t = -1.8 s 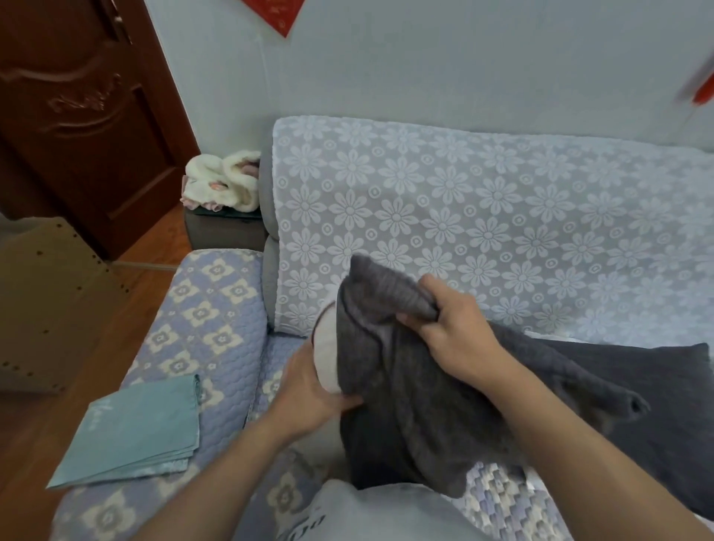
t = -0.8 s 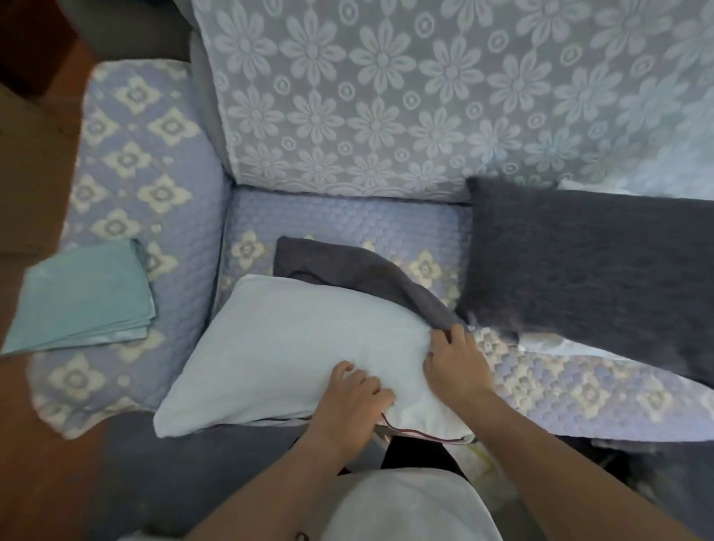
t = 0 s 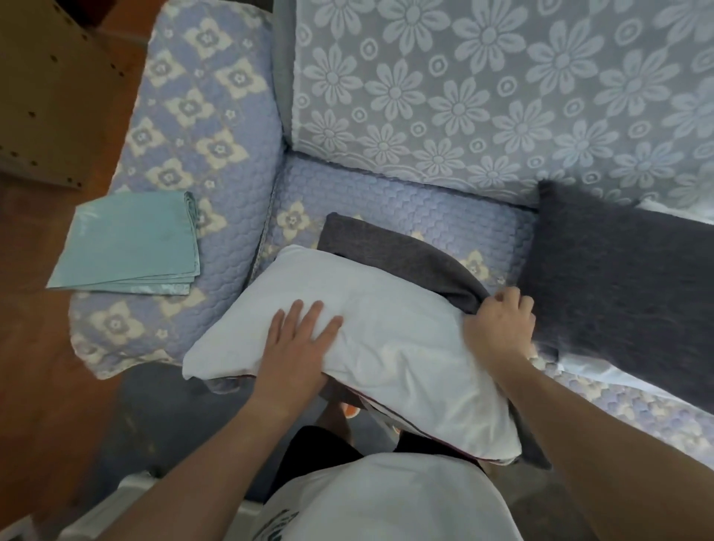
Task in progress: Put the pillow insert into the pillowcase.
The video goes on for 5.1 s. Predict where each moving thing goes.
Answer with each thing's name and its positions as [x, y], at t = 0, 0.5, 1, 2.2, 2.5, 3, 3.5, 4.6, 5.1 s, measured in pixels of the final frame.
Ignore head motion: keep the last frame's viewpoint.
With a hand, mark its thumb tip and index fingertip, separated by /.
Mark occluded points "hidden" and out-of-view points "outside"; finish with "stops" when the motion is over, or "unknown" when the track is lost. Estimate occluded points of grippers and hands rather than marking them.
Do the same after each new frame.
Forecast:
white pillow insert with red piping: [357, 340] [367, 338] [377, 327] [363, 322] [375, 305] [445, 268] [465, 271] [323, 437] [326, 416]
dark gray zippered pillowcase: [407, 259] [405, 256] [407, 246] [475, 314] [446, 385] [381, 326] [438, 412] [413, 392] [408, 318]
left hand: [315, 377]/[332, 322] [319, 374]/[337, 354] [319, 371]/[345, 346] [422, 362]/[416, 347] [188, 290]/[197, 290] [412, 366]/[380, 354] [358, 318]/[349, 312] [335, 376]/[318, 364] [354, 349]/[335, 360]
right hand: [479, 316]/[483, 320] [496, 329]/[493, 326] [498, 297]/[481, 259] [447, 403]/[446, 370] [464, 291]/[456, 291] [490, 286]/[499, 289] [558, 329]/[542, 314] [371, 321]/[383, 334] [404, 352]/[412, 328]

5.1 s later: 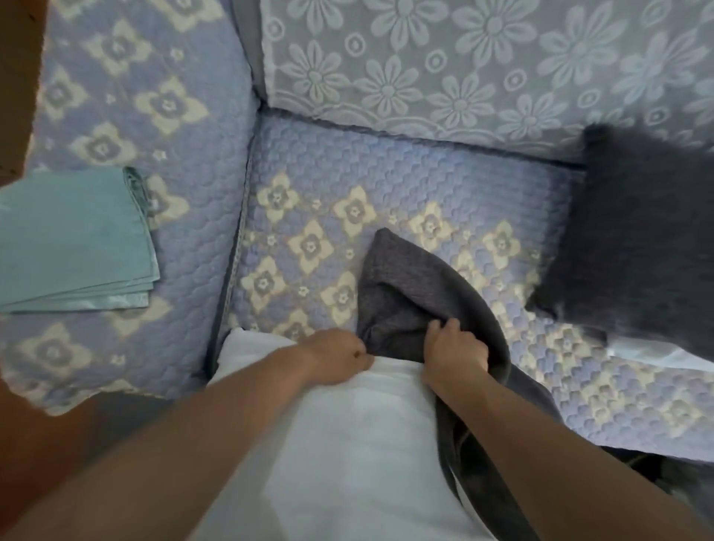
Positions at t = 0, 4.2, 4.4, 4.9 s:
white pillow insert with red piping: [346, 452] [581, 515] [565, 534] outside
dark gray zippered pillowcase: [435, 312] [671, 161] [636, 158] [696, 182]
left hand: [373, 359]/[350, 376] [615, 202]/[610, 154] [599, 244]/[634, 244] [633, 298]/[707, 286]
right hand: [435, 356]/[441, 323] [684, 212]/outside [662, 232]/[695, 273] outside

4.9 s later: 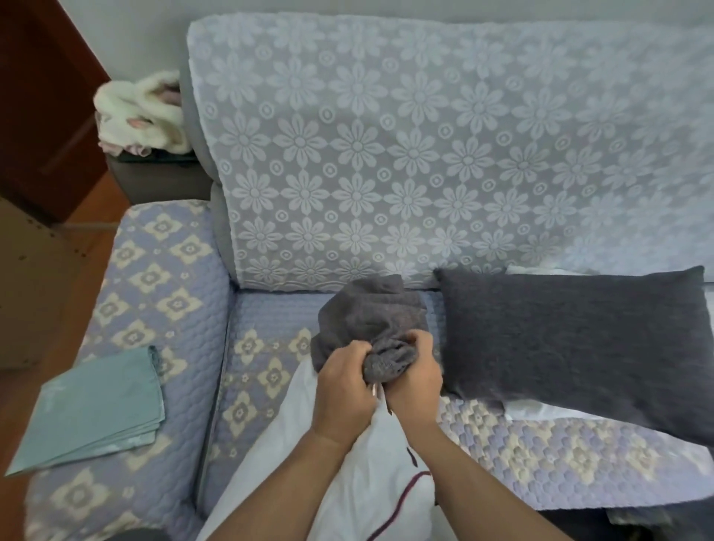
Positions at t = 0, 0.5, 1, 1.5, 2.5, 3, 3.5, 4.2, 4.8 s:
white pillow insert with red piping: [363, 485] [355, 451] [347, 435] [323, 435] [331, 405] [304, 401] [259, 426] stops
dark gray zippered pillowcase: [370, 323] [368, 315] [379, 305] [388, 326] [411, 338] [417, 342] [417, 352] [418, 356] [416, 360]
left hand: [370, 367]/[374, 358] [346, 336]/[350, 309] [366, 332]/[360, 315] [339, 342]/[366, 341] [314, 381]/[275, 356] [286, 385]/[280, 357] [332, 394]/[337, 399] [339, 390]/[353, 394] [347, 415]/[349, 396]
right hand: [392, 343]/[393, 344] [361, 359]/[376, 366] [383, 341]/[374, 331] [368, 340]/[349, 344] [386, 385]/[375, 364] [356, 380]/[351, 362] [363, 407]/[350, 381] [371, 387]/[366, 386] [361, 410]/[360, 406]

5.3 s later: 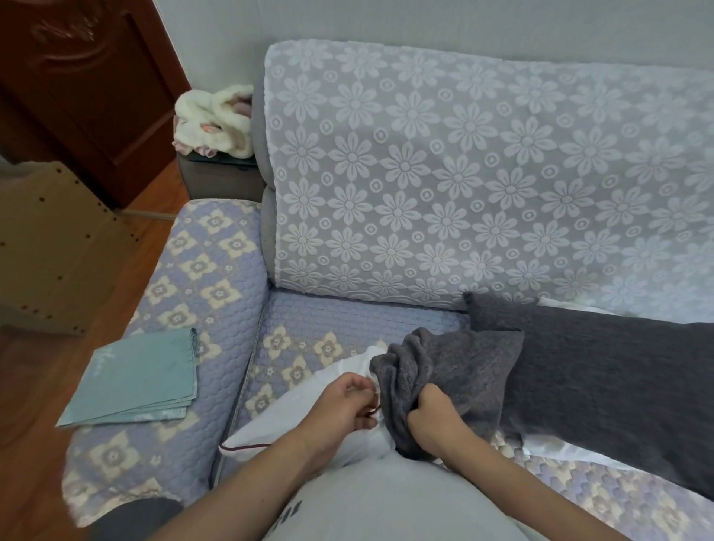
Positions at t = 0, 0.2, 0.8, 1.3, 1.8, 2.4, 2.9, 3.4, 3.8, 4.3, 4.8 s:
white pillow insert with red piping: [290, 415] [288, 414] [293, 410] [285, 407] [292, 400] [335, 444] [404, 383] [369, 374] [335, 366] [320, 384] [296, 401]
dark gray zippered pillowcase: [446, 377] [447, 376] [451, 377] [450, 376] [444, 379] [433, 374] [471, 309] [399, 261] [442, 362] [415, 418] [396, 434]
left hand: [374, 395]/[375, 394] [370, 356]/[370, 380] [385, 370]/[381, 384] [381, 371]/[368, 383] [373, 377]/[390, 386] [364, 365]/[380, 370] [365, 303]/[371, 309] [268, 139]/[256, 166] [414, 278]/[422, 266] [402, 346]/[415, 335] [377, 417]/[387, 379]
right hand: [417, 412]/[415, 410] [411, 411]/[413, 414] [414, 409]/[415, 412] [424, 407]/[427, 408] [433, 407]/[426, 410] [483, 372]/[475, 372] [619, 245]/[612, 239] [543, 234]/[563, 257] [548, 359]/[558, 349] [429, 346]/[436, 326] [421, 366]/[423, 367]

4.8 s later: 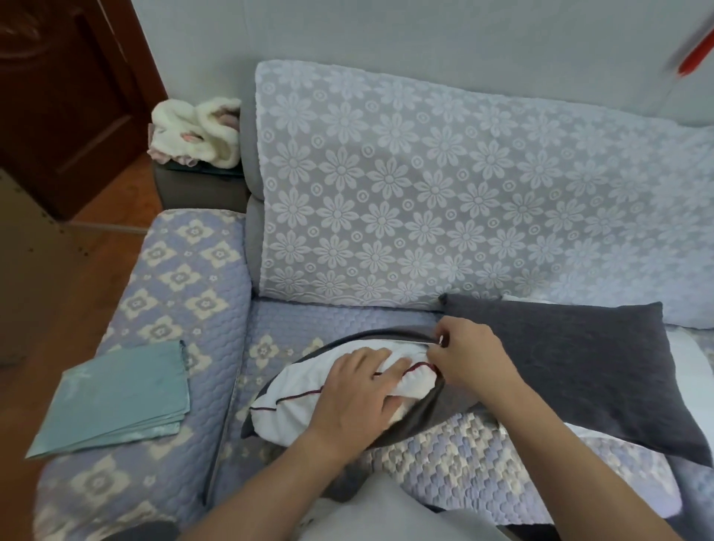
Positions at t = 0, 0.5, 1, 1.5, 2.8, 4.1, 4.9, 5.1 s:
white pillow insert with red piping: [324, 390] [361, 383] [398, 431] [407, 416] [355, 384] [364, 374] [368, 390] [375, 388]
dark gray zippered pillowcase: [422, 407] [438, 423] [401, 369] [420, 356] [358, 423] [376, 414] [384, 363] [380, 356]
left hand: [400, 396]/[405, 362] [388, 420]/[401, 385] [325, 438]/[306, 420] [321, 401]/[317, 402] [232, 356]/[239, 356] [322, 431]/[324, 401] [357, 455]/[348, 416] [349, 455]/[348, 418]
right hand: [437, 347]/[439, 347] [486, 353]/[487, 352] [515, 385]/[513, 389] [528, 356]/[530, 348] [492, 381]/[488, 379] [452, 405]/[435, 370] [405, 454]/[405, 458] [432, 437]/[425, 435]

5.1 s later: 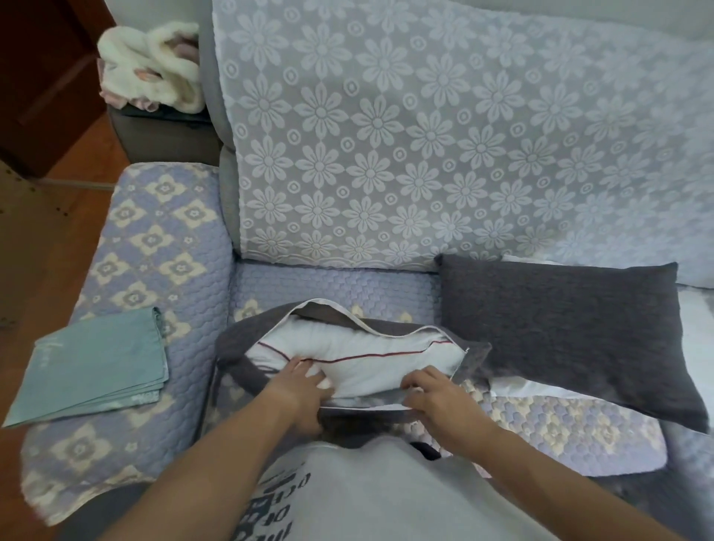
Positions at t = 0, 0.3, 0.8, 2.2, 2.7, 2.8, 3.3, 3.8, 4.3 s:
white pillow insert with red piping: [357, 359] [341, 376] [319, 395] [362, 392] [348, 363] [351, 360] [323, 365] [351, 395] [374, 414]
dark gray zippered pillowcase: [363, 326] [364, 416] [359, 374] [355, 425] [339, 397] [339, 394] [298, 386] [347, 365] [371, 376]
left hand: [329, 427]/[330, 388] [308, 434]/[299, 426] [233, 412]/[241, 413] [248, 377]/[254, 375] [212, 365]/[221, 368] [211, 369]/[218, 369] [412, 424]/[433, 385] [446, 432]/[453, 391] [330, 420]/[339, 389]
right hand: [414, 412]/[407, 410] [392, 389]/[400, 392] [395, 431]/[411, 427] [490, 426]/[479, 403] [479, 360]/[480, 371] [476, 353]/[479, 364] [459, 388]/[474, 396] [505, 405]/[509, 396] [453, 417]/[462, 416]

